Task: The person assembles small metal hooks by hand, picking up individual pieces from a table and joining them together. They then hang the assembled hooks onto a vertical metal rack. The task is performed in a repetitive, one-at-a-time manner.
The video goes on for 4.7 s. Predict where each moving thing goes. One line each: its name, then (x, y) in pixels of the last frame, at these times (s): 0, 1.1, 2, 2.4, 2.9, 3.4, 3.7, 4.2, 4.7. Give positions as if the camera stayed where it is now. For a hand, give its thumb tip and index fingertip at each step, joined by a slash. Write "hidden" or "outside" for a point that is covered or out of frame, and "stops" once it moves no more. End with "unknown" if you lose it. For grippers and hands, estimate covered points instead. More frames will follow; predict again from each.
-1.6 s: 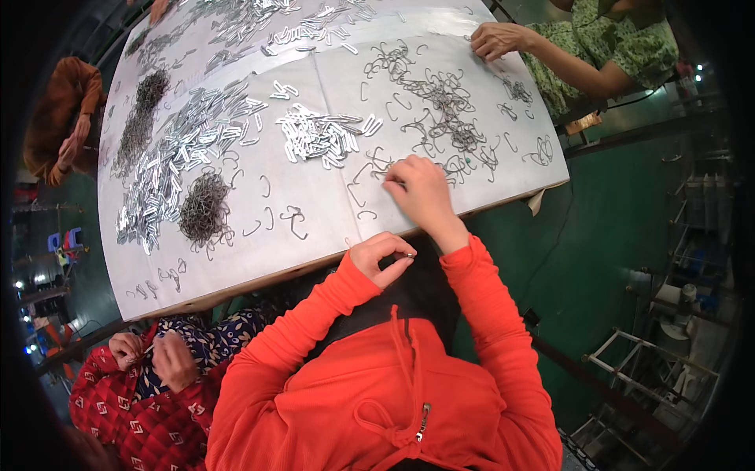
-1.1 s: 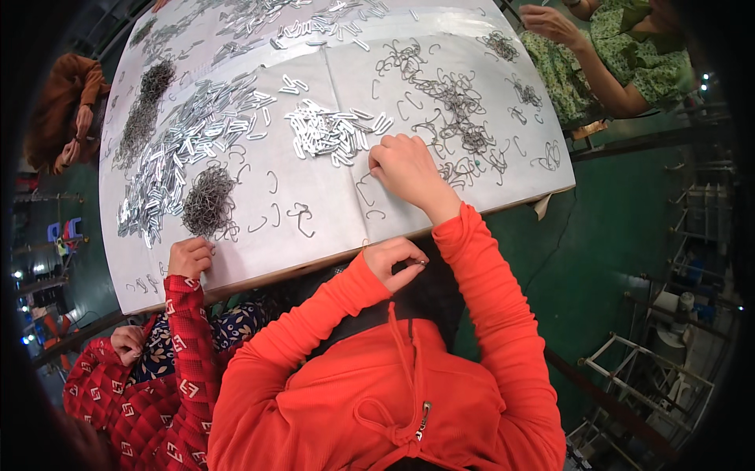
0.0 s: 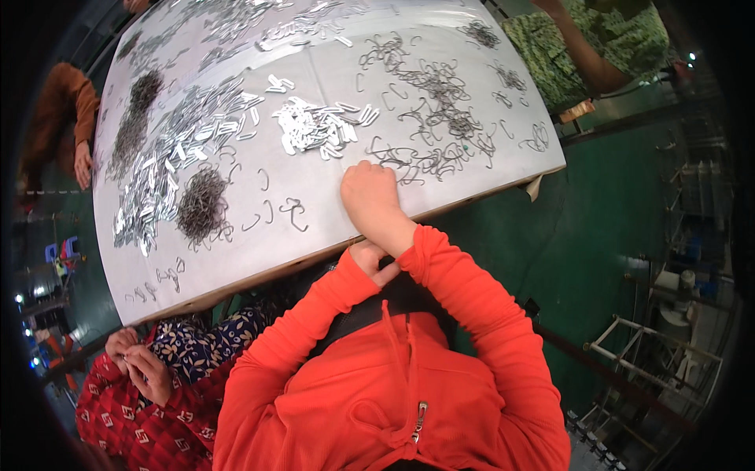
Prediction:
left hand: (398, 267)/(403, 254) (408, 265)/(412, 259) (408, 265)/(412, 260) (416, 268)/(420, 262) (414, 270)/(417, 264) (411, 269)/(413, 264) (413, 271)/(419, 265) (412, 269)/(414, 264) (406, 270)/(411, 263)
right hand: (359, 188)/(360, 182) (514, 133)/(517, 137) (504, 130)/(507, 133) (513, 143)/(518, 142) (389, 147)/(389, 147) (450, 129)/(455, 126) (512, 141)/(515, 143) (373, 153)/(380, 152) (429, 132)/(434, 132)

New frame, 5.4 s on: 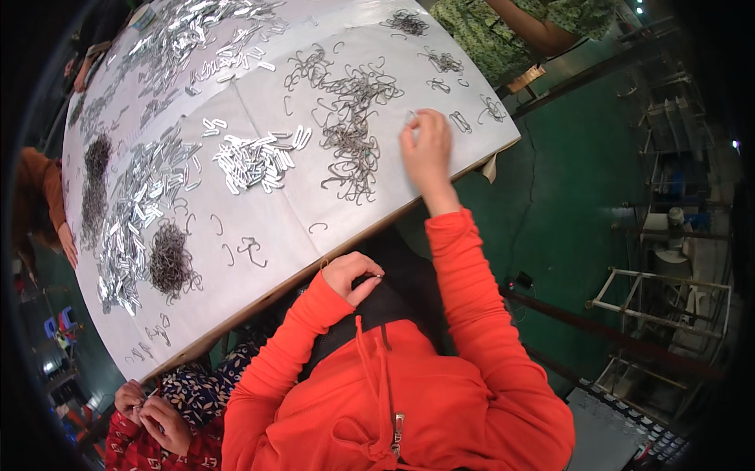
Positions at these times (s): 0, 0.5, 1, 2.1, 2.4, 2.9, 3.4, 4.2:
curved wire hook: (410, 115) (426, 141) stops
right hand: (409, 129)/(414, 126) (323, 224)/(322, 212) (341, 179)/(345, 175) (375, 184)/(388, 183) (359, 188)/(363, 186) (371, 193)/(374, 187) (343, 185)/(350, 184) (487, 131)/(493, 131)

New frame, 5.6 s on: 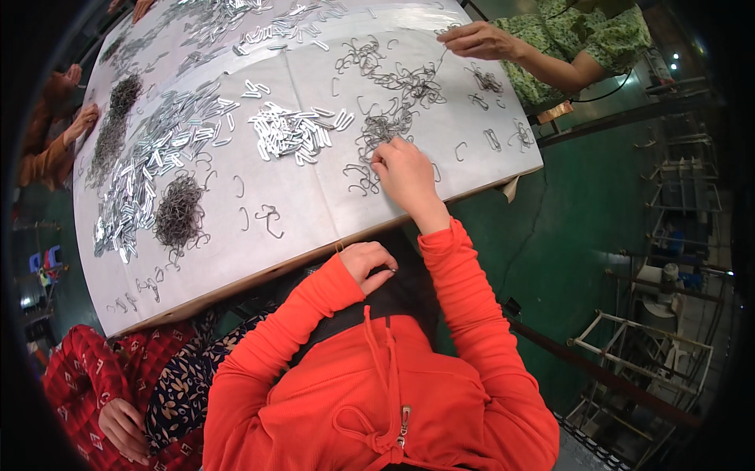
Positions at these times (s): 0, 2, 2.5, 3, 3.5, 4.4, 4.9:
chain of assembled metal hooks and links: (393, 271) (394, 246) (388, 239) (384, 235) (384, 242) (386, 240) (387, 235)
curved wire hook: hidden hidden hidden hidden hidden (391, 157) (399, 235)
flat silver metal link: hidden (312, 158) (374, 208) (382, 230) hidden hidden hidden
left hand: (388, 273)/(391, 268) (303, 161)/(312, 150) (368, 208)/(370, 203) (381, 236)/(380, 228) (379, 246)/(381, 239) (382, 244)/(384, 237) (378, 239)/(383, 228)
right hand: (375, 164)/(378, 158) (402, 251)/(408, 249) (391, 245)/(398, 241) (389, 243)/(395, 235) (387, 168)/(396, 170) (393, 157)/(393, 155) (404, 234)/(404, 232)

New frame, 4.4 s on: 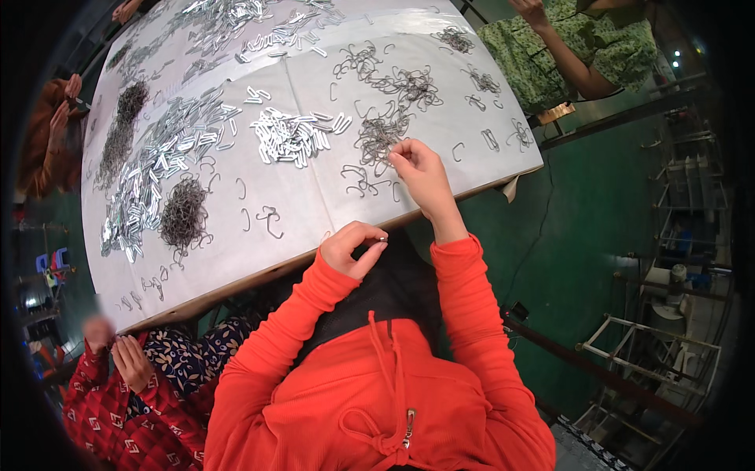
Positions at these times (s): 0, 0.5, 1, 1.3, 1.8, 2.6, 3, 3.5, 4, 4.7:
curved wire hook: (388, 159) (395, 234) hidden hidden hidden hidden hidden hidden hidden hidden
curved wire hook: hidden hidden hidden hidden hidden hidden hidden (397, 168) (400, 229) hidden
left hand: (379, 244)/(381, 237) (375, 240)/(380, 228) (343, 204)/(340, 191) (310, 158)/(303, 155) (299, 170)/(301, 163) (371, 224)/(379, 219) (372, 241)/(380, 229) (370, 242)/(383, 227) (380, 243)/(380, 230) (294, 166)/(293, 160)
right hand: (390, 159)/(390, 157) (401, 233)/(400, 231) (394, 244)/(398, 238) (392, 246)/(395, 242) (393, 246)/(396, 241) (381, 244)/(384, 239) (400, 217)/(408, 206) (397, 174)/(400, 172) (404, 231)/(403, 227) (394, 245)/(399, 240)

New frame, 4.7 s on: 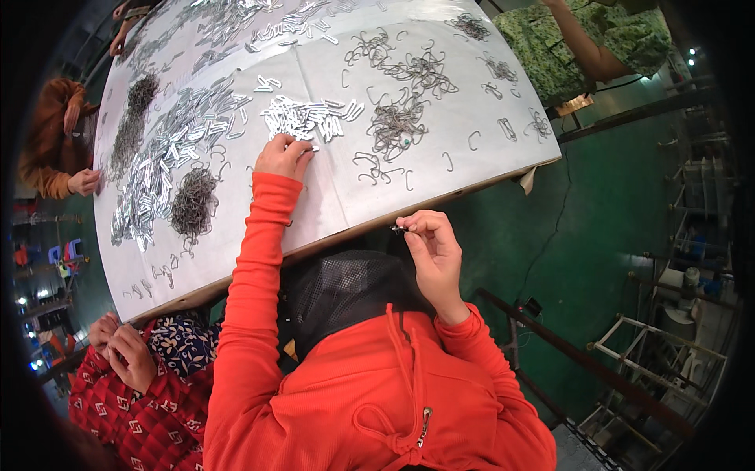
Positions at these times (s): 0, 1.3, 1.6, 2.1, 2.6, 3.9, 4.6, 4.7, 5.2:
chain of assembled metal hooks and links: (399, 230) (389, 229) (391, 229) (394, 229) (393, 224) (388, 223) (376, 227) stops
curved wire hook: hidden hidden (397, 159) (401, 221) hidden hidden hidden hidden hidden
left hand: (305, 154)/(305, 147) (382, 233)/(385, 227) (386, 233)/(388, 225) (386, 234)/(387, 224) (383, 233)/(384, 225) (379, 211)/(382, 201) (373, 232)/(375, 224) stops
right hand: (407, 235)/(412, 230) (383, 172)/(388, 169) (396, 166)/(402, 163) (406, 223)/(403, 220) (397, 229)/(401, 224) (393, 230)/(399, 226) (383, 178)/(386, 175) (384, 167)/(388, 165) (378, 164)/(382, 160)

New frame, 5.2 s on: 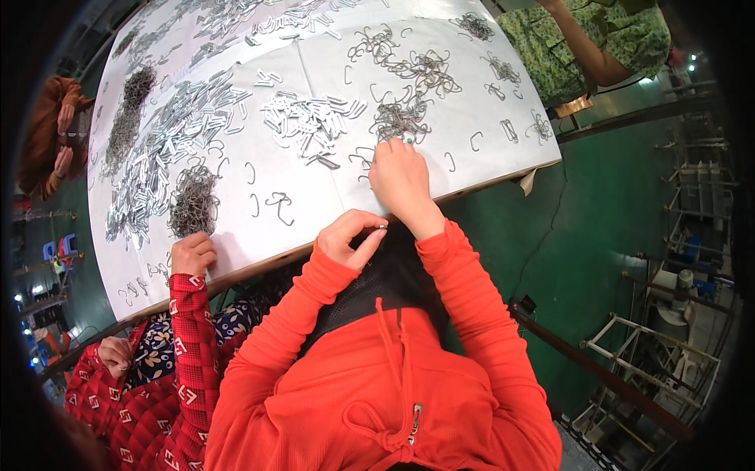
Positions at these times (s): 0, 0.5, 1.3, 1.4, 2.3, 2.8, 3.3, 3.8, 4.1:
chain of assembled metal hooks and links: (383, 227) (392, 226) (395, 232) (396, 229) (393, 231) (396, 235) (400, 228) (401, 228) (394, 239)
left hand: (378, 233)/(380, 224) (383, 230)/(386, 217) (322, 163)/(326, 152) (330, 171)/(332, 161) (387, 235)/(390, 228) (391, 239)/(394, 233) (391, 234)/(393, 226) (390, 236)/(392, 228) (347, 184)/(344, 174)
right hand: (379, 162)/(384, 157) (403, 221)/(402, 216) (399, 235)/(403, 232) (400, 234)/(404, 230) (414, 203)/(417, 196) (397, 151)/(401, 144) (420, 211)/(415, 205) (412, 228)/(413, 221) (404, 246)/(406, 242)

